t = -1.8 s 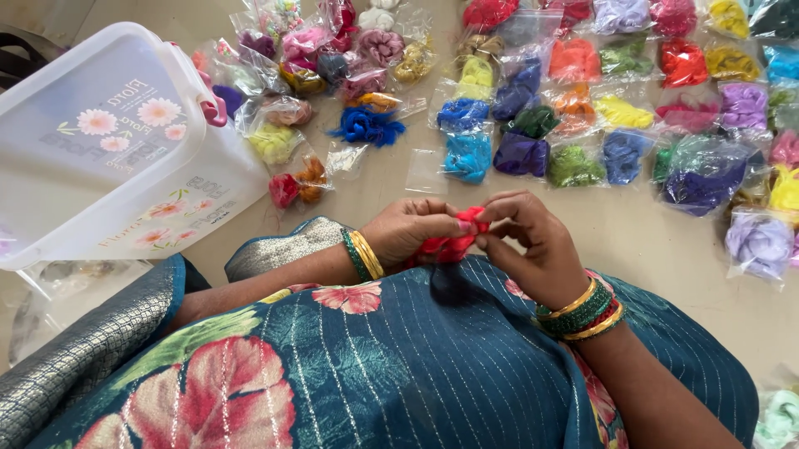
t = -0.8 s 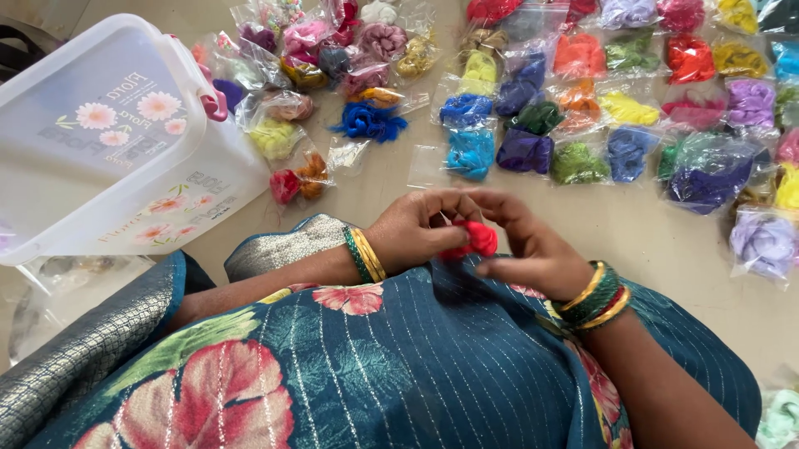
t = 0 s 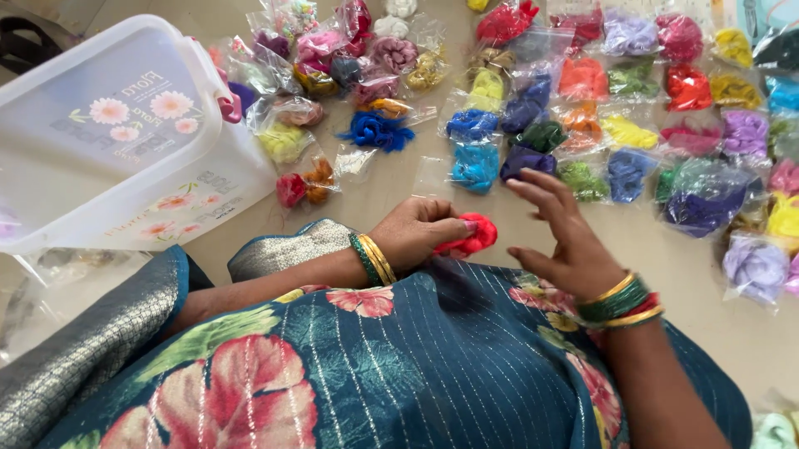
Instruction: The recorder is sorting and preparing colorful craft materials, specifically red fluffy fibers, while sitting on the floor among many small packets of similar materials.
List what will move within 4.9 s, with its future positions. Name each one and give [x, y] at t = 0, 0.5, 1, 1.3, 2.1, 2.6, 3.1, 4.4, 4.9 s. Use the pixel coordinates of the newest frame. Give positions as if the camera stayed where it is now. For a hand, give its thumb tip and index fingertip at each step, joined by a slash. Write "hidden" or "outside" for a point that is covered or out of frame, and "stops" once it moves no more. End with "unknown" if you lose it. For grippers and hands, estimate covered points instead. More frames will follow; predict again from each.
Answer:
red fiber bundle: [471, 234] [481, 244] [478, 253] [484, 250] [501, 244] [472, 221] [495, 212] [523, 233] [470, 237]
left hand: [468, 225]/[470, 229] [479, 254]/[474, 226] [470, 251]/[470, 238] [470, 248]/[470, 234] [473, 248]/[484, 238] [439, 187]/[443, 185] [422, 181]/[433, 184] [455, 220]/[446, 219] [467, 217]/[467, 218]
right hand: [509, 252]/[510, 188] [497, 257]/[492, 232] [499, 262]/[491, 239] [497, 264]/[492, 245] [546, 239]/[531, 223] [510, 235]/[512, 225] [581, 200]/[572, 217] [601, 252]/[583, 238] [482, 257]/[468, 209]

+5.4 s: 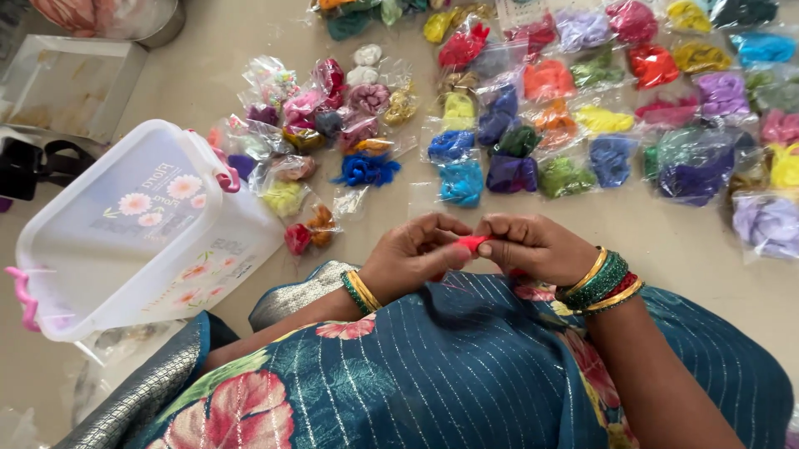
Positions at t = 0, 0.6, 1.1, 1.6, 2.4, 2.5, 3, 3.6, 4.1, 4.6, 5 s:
red fiber bundle: [472, 244] [453, 234] [465, 226] [462, 228] [454, 244] [456, 245] [451, 248] [448, 250] [450, 247] [447, 245] [450, 240]
left hand: [458, 249]/[467, 236] [449, 237]/[434, 231] [460, 248]/[461, 234] [456, 252]/[453, 235] [450, 244]/[456, 224] [449, 242]/[454, 224] [445, 244]/[445, 229] [447, 249]/[440, 240] [441, 243]/[441, 230] [440, 241]/[438, 233] [435, 238]/[441, 229]
right hand: [484, 251]/[484, 258] [479, 236]/[467, 228] [476, 238]/[461, 238] [476, 242]/[459, 241] [469, 253]/[457, 256] [470, 251]/[457, 254] [465, 257]/[450, 254] [458, 251]/[460, 239] [466, 242]/[469, 233] [459, 246]/[456, 228] [477, 240]/[474, 231]

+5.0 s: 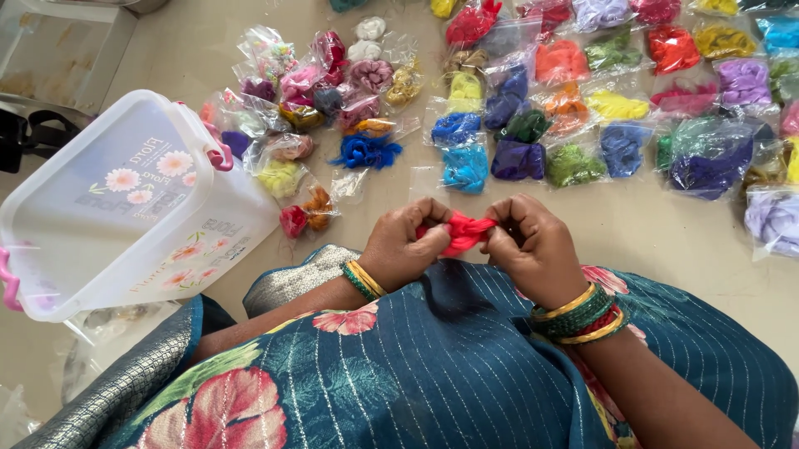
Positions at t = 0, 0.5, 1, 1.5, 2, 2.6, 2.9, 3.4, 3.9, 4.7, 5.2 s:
red fiber bundle: [462, 233] [460, 237] [464, 232] [458, 240] [460, 231] [468, 230] [488, 201] [516, 212] [533, 259] [588, 235] [504, 230]
left hand: [446, 231]/[452, 221] [450, 228]/[455, 225] [449, 220]/[454, 222] [438, 219]/[442, 217] [440, 220]/[445, 215] [436, 216]/[439, 214] [421, 201]/[426, 203] [418, 205]/[416, 194] [439, 247]/[437, 208] [452, 213]/[449, 191] [475, 235]/[485, 223]
right hand: [490, 234]/[488, 225] [498, 236]/[487, 217] [492, 230]/[486, 218] [486, 256]/[478, 235] [468, 281]/[473, 211] [495, 227]/[485, 211] [566, 188]/[558, 173] [609, 171]/[609, 161] [780, 175]/outside [696, 208]/[673, 190] [538, 245]/[506, 216]

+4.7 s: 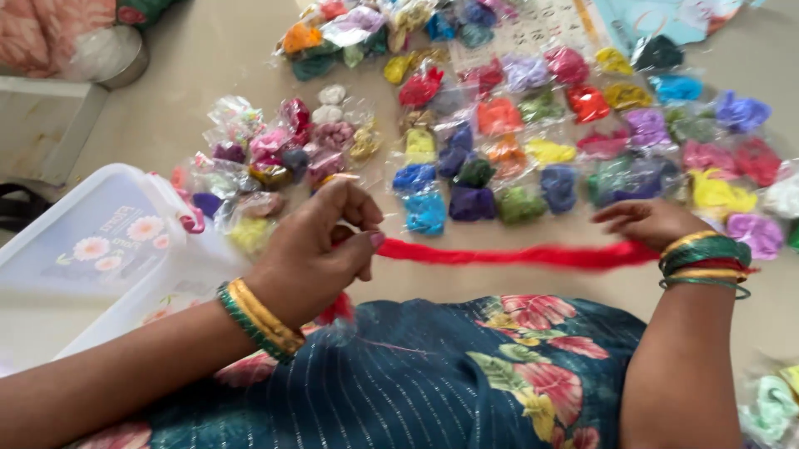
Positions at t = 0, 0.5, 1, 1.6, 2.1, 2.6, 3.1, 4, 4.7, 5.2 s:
red fiber bundle: [499, 257] [441, 258] [436, 297] [474, 224] [420, 270] [459, 273] [478, 245] [463, 218] [443, 275] [426, 282]
left hand: [382, 243]/[378, 225] [405, 263]/[414, 252] [404, 267]/[409, 247] [375, 230]/[380, 206] [404, 264]/[410, 243] [407, 260]/[406, 239] [392, 244]/[390, 228] [374, 225]/[373, 212] [404, 263]/[404, 252] [420, 285]/[425, 271]
right hand: [625, 229]/[605, 214] [479, 270]/[449, 245] [571, 230]/[568, 193] [591, 218]/[582, 206] [448, 286]/[423, 244] [555, 248]/[560, 184] [550, 246]/[526, 226] [581, 231]/[569, 212] [500, 270]/[480, 257] [435, 311]/[409, 239]

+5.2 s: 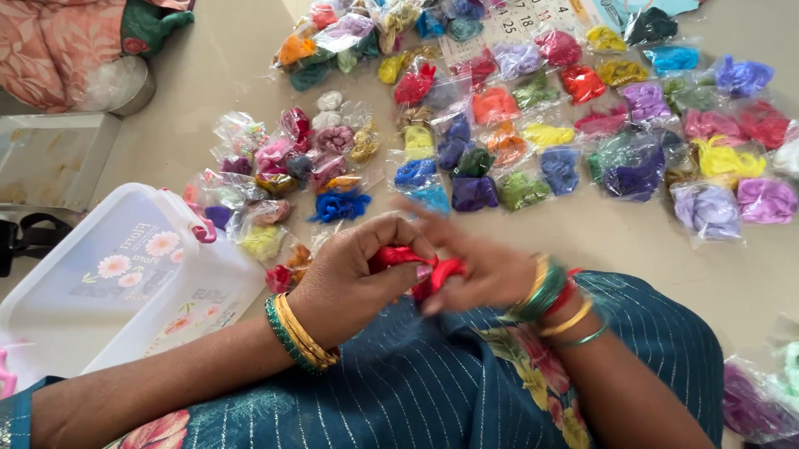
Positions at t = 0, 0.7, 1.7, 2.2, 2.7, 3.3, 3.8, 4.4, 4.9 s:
red fiber bundle: [424, 267] [421, 261] [421, 271] [470, 238] [418, 267] [404, 276] [453, 224] [437, 237] [410, 268]
left hand: [417, 270]/[420, 256] [399, 257]/[405, 245] [417, 281]/[426, 269] [389, 247]/[392, 234] [385, 247]/[393, 237] [409, 281]/[416, 268] [377, 237]/[374, 225] [387, 236]/[385, 212] [378, 231]/[376, 196]
right hand: [438, 296]/[405, 228] [513, 215]/[507, 172] [433, 301]/[400, 219] [583, 216]/[580, 182] [464, 272]/[431, 246] [449, 279]/[426, 196] [577, 209]/[565, 192] [472, 240]/[444, 208] [528, 254]/[502, 189]

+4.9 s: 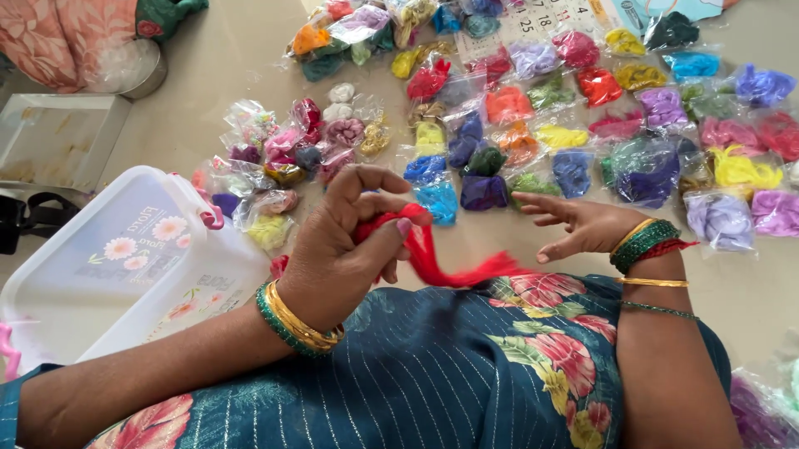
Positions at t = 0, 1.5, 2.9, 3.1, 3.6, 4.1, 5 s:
red fiber bundle: [431, 264] [473, 235] [442, 274] [472, 258] [452, 282] [490, 233] [420, 178]
left hand: [401, 225]/[400, 190] [389, 247]/[406, 164] [444, 288]/[464, 236] [418, 256]/[428, 231] [415, 276]/[442, 269] [392, 244]/[411, 231] [291, 158]/[296, 151]
right hand: [543, 257]/[520, 190] [554, 230]/[531, 214] [435, 322]/[408, 263] [515, 261]/[489, 243] [483, 285]/[461, 196] [594, 237]/[580, 211] [556, 202]/[546, 209]

